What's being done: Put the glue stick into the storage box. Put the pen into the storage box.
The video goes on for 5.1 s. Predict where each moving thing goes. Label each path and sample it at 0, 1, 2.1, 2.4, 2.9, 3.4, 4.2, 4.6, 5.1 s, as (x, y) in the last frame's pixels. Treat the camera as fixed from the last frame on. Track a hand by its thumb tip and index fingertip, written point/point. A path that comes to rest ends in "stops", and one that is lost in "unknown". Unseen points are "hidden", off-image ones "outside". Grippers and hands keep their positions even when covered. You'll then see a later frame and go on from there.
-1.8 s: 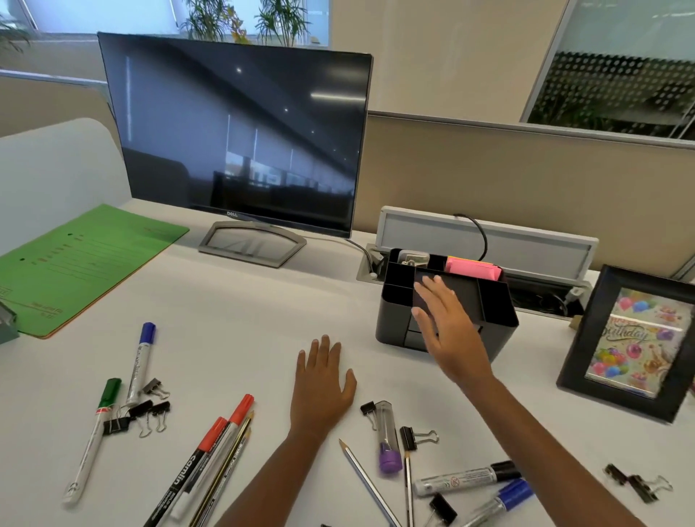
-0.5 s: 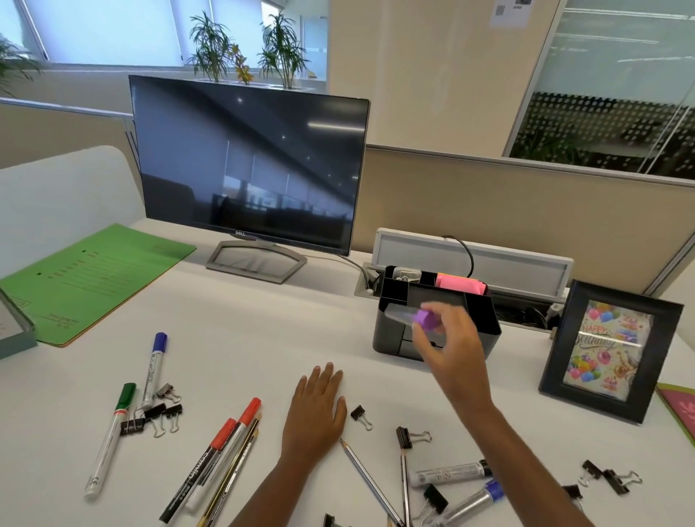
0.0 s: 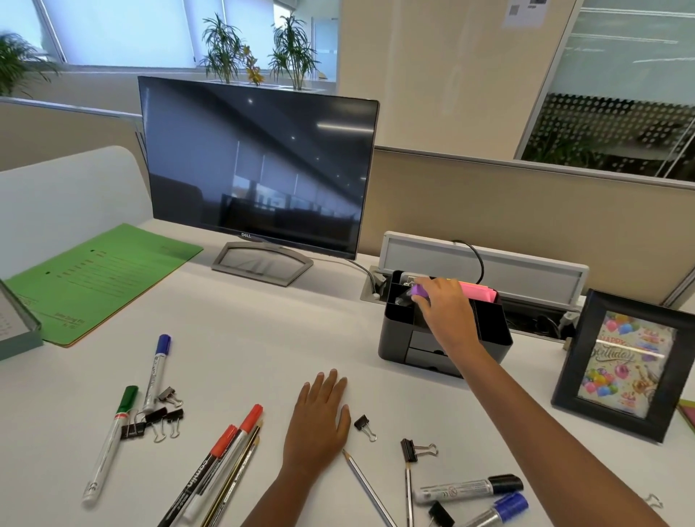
purple-capped glue stick: (414, 292) (396, 300) stops
silver and black pencil: (370, 492) (370, 492) (428, 299) (415, 315) hidden hidden hidden hidden hidden
silver and black pencil: (409, 498) (409, 498) (409, 498) (409, 498) (409, 498) outside (419, 303) (414, 319) hidden
left hand: (344, 400)/(342, 366) (331, 400)/(341, 368) (324, 411)/(338, 375) (324, 410)/(338, 375) (325, 412)/(337, 376) (328, 414)/(338, 385) (329, 410)/(338, 379) (328, 410)/(338, 378) (328, 416)/(336, 388)
right hand: (415, 292)/(419, 277) (370, 444)/(370, 438) (441, 295)/(440, 290) (423, 310)/(421, 304) (405, 433)/(412, 446) (396, 454)/(405, 471) (431, 290)/(432, 287) (426, 323)/(423, 318) (402, 479)/(397, 474)

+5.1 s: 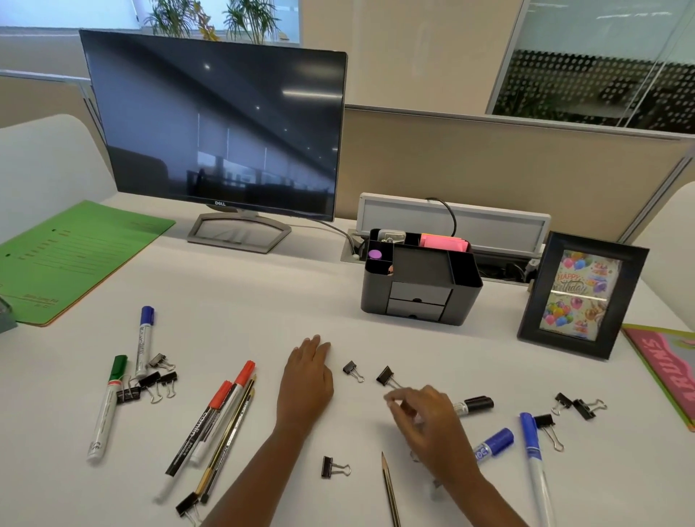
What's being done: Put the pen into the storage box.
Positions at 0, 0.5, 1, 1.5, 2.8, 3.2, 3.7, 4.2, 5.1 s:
gold and black pencil: (390, 492) (395, 509) (388, 389) (390, 260) hidden hidden hidden hidden hidden
silver and black pencil: (228, 448) (228, 448) (228, 448) (228, 448) (225, 455) (268, 428) (368, 345) (397, 253) hidden
gold and black pencil: (225, 437) (225, 437) (225, 437) (225, 437) (225, 437) (225, 437) (225, 437) (235, 435) (313, 372)
left hand: (318, 366)/(323, 341) (320, 364)/(324, 339) (320, 365)/(324, 341) (321, 363)/(326, 338) (263, 403)/(266, 372) (309, 386)/(320, 349) (400, 362)/(411, 330) (285, 436)/(292, 407) (349, 340)/(346, 327)
right hand: (389, 407)/(384, 403) (369, 516)/(373, 477) (380, 346)/(373, 338) (397, 248)/(397, 242) (348, 424)/(337, 404) (350, 410)/(336, 400) (367, 339)/(363, 343) (406, 240)/(403, 235) (351, 334)/(346, 334)

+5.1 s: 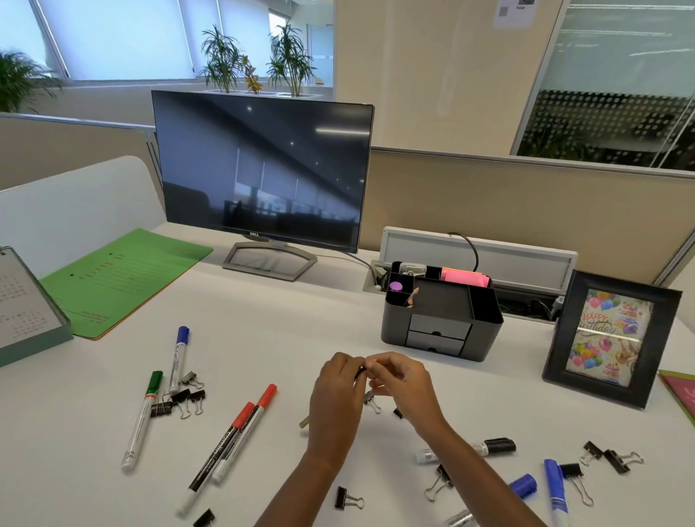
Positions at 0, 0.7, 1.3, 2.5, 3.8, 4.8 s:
gold and black pencil: (331, 396) (408, 294) (408, 289) hidden hidden hidden
white marker with red cap: (244, 434) (244, 434) (244, 434) (240, 444) (507, 305) (486, 317)
left hand: (367, 369)/(365, 357) (342, 397)/(326, 371) (337, 396)/(324, 366) (279, 430)/(288, 408) (347, 399)/(335, 424) (353, 403)/(341, 371)
right hand: (369, 363)/(364, 363) (432, 268)/(429, 266) (418, 275)/(416, 270) (343, 476)/(340, 457) (503, 302)/(508, 294) (496, 456)/(483, 435)

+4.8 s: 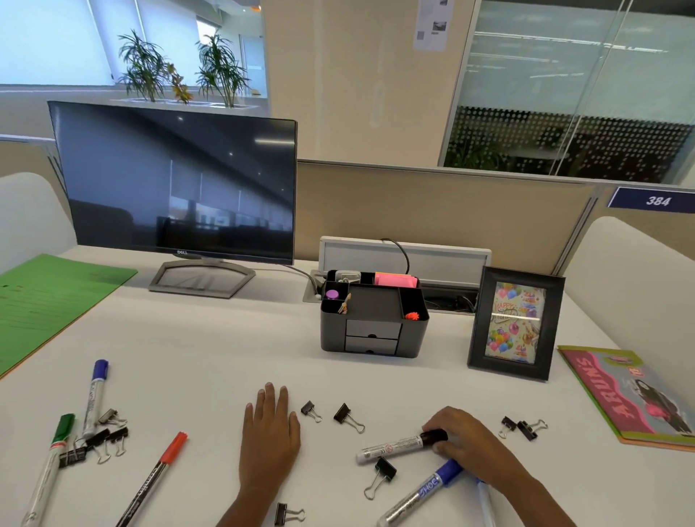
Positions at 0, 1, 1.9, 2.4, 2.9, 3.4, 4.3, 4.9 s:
white marker with black cap: (402, 447) (449, 305) (423, 314) stops
blue-capped DOMS marker: (419, 493) (419, 493) (421, 493) (446, 411) (447, 300) (413, 304) stops
white marker with blue cap: (485, 502) (485, 502) (485, 502) (485, 502) (485, 502) (485, 502) (458, 471) (459, 276)
right hand: (429, 444)/(417, 426) (467, 300)/(466, 289) (443, 478)/(427, 452) (485, 400)/(473, 398) (469, 296)/(466, 287) (461, 329)/(452, 315) (435, 426)/(439, 406) (455, 272)/(468, 260)

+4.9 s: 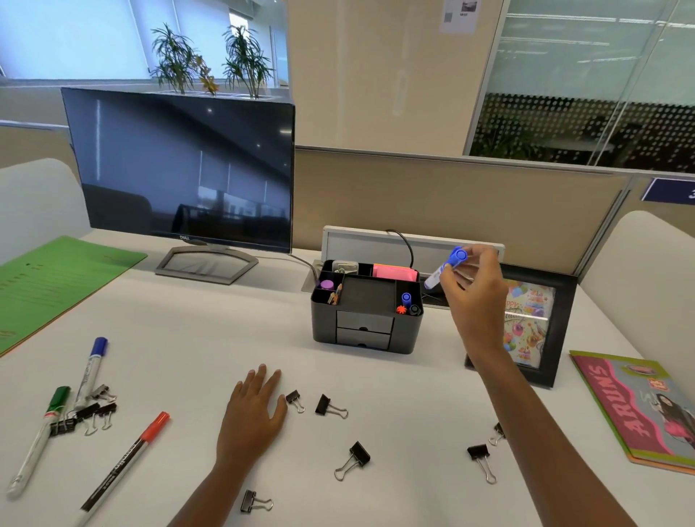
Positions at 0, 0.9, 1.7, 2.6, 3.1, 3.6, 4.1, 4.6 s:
white marker with blue cap: (445, 268) (407, 283) (410, 296) (419, 301) (424, 304) stops
black marker with red cap: (124, 464) (124, 464) (124, 464) (124, 464) (124, 464) (124, 464) (138, 453) (351, 280)
left hand: (281, 397)/(276, 367) (280, 394)/(276, 366) (280, 393)/(277, 365) (279, 391)/(276, 360) (274, 397)/(276, 368) (193, 439)/(195, 421) (167, 441)/(181, 410) (344, 278)/(350, 272)
right hand: (445, 264)/(460, 252) (415, 285)/(412, 265) (412, 287)/(411, 286) (393, 294)/(390, 288) (386, 356)/(388, 342) (384, 424)/(383, 397) stops

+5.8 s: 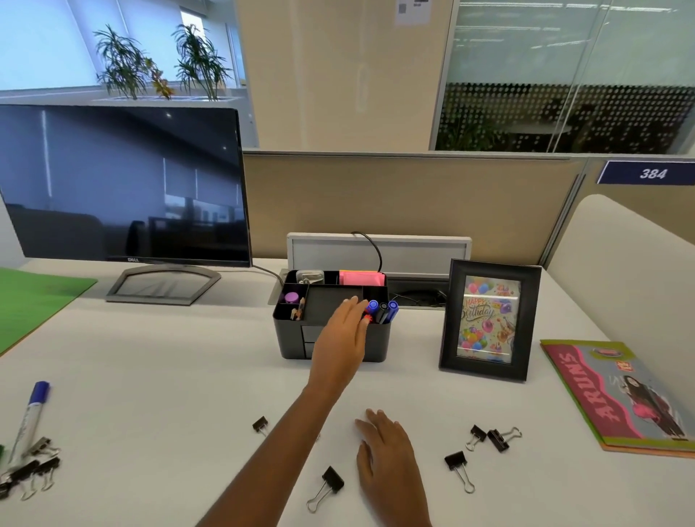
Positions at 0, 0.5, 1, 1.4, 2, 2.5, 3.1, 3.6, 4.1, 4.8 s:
white marker with green cap: outside outside outside outside (153, 412) (283, 373) (373, 285) (356, 284) stops
white marker with blue cap: (29, 424) (29, 424) (29, 424) (29, 424) (29, 424) (29, 424) (29, 424) (29, 424) (29, 424) (60, 392)
left hand: (364, 316)/(363, 295) (215, 420)/(223, 390) (18, 491)/(28, 470) outside (130, 434)/(153, 398) (222, 402)/(234, 369) (204, 411)/(209, 435) (207, 418)/(210, 432) (133, 404)/(135, 410) (51, 417)/(57, 390)
right hand: (357, 472)/(357, 439) (368, 450)/(364, 437) (351, 460)/(354, 469) (340, 467)/(349, 465) (255, 423)/(248, 402) (296, 358)/(296, 348) (375, 270)/(377, 257) (378, 297)/(373, 287) (377, 434)/(358, 422) (381, 445)/(367, 436)

